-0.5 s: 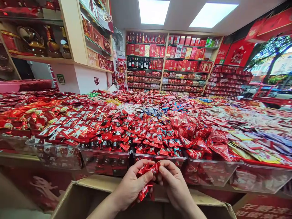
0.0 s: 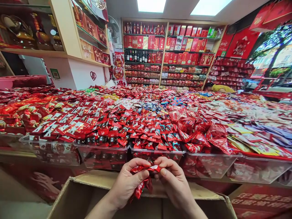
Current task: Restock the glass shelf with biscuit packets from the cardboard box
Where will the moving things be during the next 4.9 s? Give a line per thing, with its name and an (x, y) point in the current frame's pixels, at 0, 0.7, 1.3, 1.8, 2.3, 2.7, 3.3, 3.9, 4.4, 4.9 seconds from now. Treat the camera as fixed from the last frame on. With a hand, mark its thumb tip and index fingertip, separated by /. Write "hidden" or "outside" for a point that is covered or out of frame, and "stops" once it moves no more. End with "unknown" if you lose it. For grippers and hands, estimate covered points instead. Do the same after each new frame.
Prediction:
handful of red candy packets: (140, 184) (142, 189) (143, 178) (141, 175) (141, 176) (144, 190) (142, 186) (139, 184) (139, 182) (136, 170)
red and white candy packet: (154, 170) (156, 174) (153, 169) (152, 168) (153, 170) (154, 171) (152, 171) (151, 123) (144, 123) hidden
left hand: (150, 172)/(150, 167) (154, 170)/(152, 169) (157, 177)/(148, 174) (156, 178)/(145, 174) (157, 178)/(146, 175) (155, 178)/(148, 174) (153, 178)/(146, 176) (148, 173)/(142, 172) (149, 178)/(143, 174) (144, 171)/(142, 165)
right hand: (162, 171)/(162, 169) (162, 172)/(164, 169) (157, 171)/(158, 166) (157, 170)/(157, 167) (157, 172)/(158, 168) (158, 172)/(162, 166) (155, 176)/(156, 175) (153, 126)/(150, 124) (146, 122)/(142, 122) (142, 171)/(137, 164)

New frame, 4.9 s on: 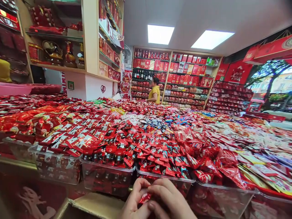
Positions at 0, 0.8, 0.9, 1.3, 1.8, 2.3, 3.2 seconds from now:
handful of red candy packets: (145, 198) outside outside outside (144, 215) outside outside
red and white candy packet: hidden (162, 202) (161, 201) (162, 202) (160, 164) (159, 142) hidden
left hand: (154, 201)/(151, 192) (161, 194)/(159, 203) (166, 201)/(158, 202) (160, 195)/(157, 203) (151, 184)/(154, 199) (154, 193)/(154, 203) (158, 193)/(155, 203)
right hand: (153, 201)/(147, 191) (167, 201)/(166, 204) (167, 202)/(165, 204) (170, 207)/(167, 201) unknown

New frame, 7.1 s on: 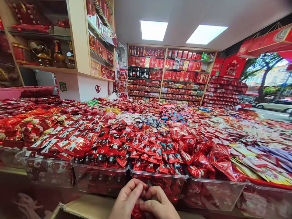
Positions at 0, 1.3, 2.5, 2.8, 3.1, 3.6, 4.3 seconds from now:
handful of red candy packets: (138, 210) outside hidden hidden hidden hidden (147, 200)
red and teal candy packet: hidden (152, 205) (173, 138) hidden hidden hidden hidden
left hand: (144, 185)/(145, 189) (151, 197)/(147, 194) (152, 197)/(149, 198) (152, 195)/(150, 197) (152, 195)/(149, 196) (151, 196)/(148, 199) (144, 183)/(149, 178)
right hand: (146, 206)/(142, 197) (157, 208)/(159, 196) (172, 139)/(177, 139) (178, 143)/(180, 145) (177, 129)/(176, 132) (167, 137)/(167, 142) (149, 209)/(150, 194)

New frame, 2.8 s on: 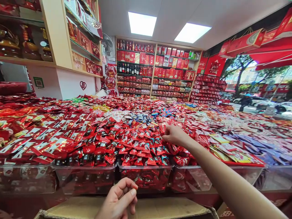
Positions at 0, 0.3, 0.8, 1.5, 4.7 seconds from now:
left hand: (139, 187)/(138, 190) (139, 188)/(137, 190) (139, 188)/(137, 192) (131, 178)/(137, 172) unknown
right hand: (165, 137)/(167, 139) (164, 125)/(163, 127) (154, 133)/(155, 137) (137, 201)/(138, 187) (148, 199)/(140, 205)

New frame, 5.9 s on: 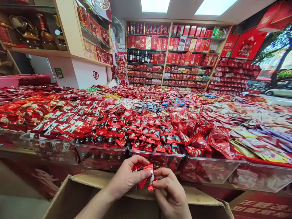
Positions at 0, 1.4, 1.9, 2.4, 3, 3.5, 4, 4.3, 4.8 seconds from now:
handful of red candy packets: (141, 175) (136, 189) (139, 185) (136, 190) (138, 187) (134, 186) (137, 188) stops
red and white candy packet: (151, 179) (127, 121) hidden hidden hidden hidden hidden hidden hidden
red and teal candy packet: hidden hidden hidden (147, 170) (149, 176) (148, 173) (156, 171) (178, 126) (174, 129)
left hand: (151, 172)/(149, 167) (145, 173)/(147, 173) (143, 172)/(145, 169) (147, 176)/(148, 162) (148, 176)/(148, 171) (148, 180)/(145, 172) (149, 184)/(146, 177) (149, 176)/(146, 176) (149, 174)/(145, 176)
right hand: (158, 187)/(154, 187) (128, 123)/(129, 126) (139, 136)/(139, 139) (148, 176)/(150, 168) (154, 183)/(151, 184) (156, 180)/(157, 181) (165, 176)/(158, 169) (179, 128)/(179, 126) (176, 130)/(175, 130)

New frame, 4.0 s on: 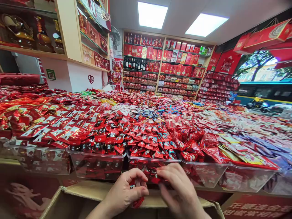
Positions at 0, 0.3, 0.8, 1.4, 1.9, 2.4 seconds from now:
red and teal candy packet: (156, 177) (175, 133) (171, 136) hidden hidden hidden
red and teal candy packet: hidden hidden hidden (139, 194) (143, 186) (148, 184)
left hand: (149, 190)/(146, 184) (149, 182)/(145, 183) (149, 181)/(145, 183) (141, 176)/(146, 177) (145, 176)/(147, 170) (148, 180)/(144, 180)
right hand: (165, 182)/(158, 174) (176, 134)/(176, 132) (173, 136)/(172, 136) (176, 145)/(174, 145) (145, 189)/(149, 179) (153, 181)/(155, 176)

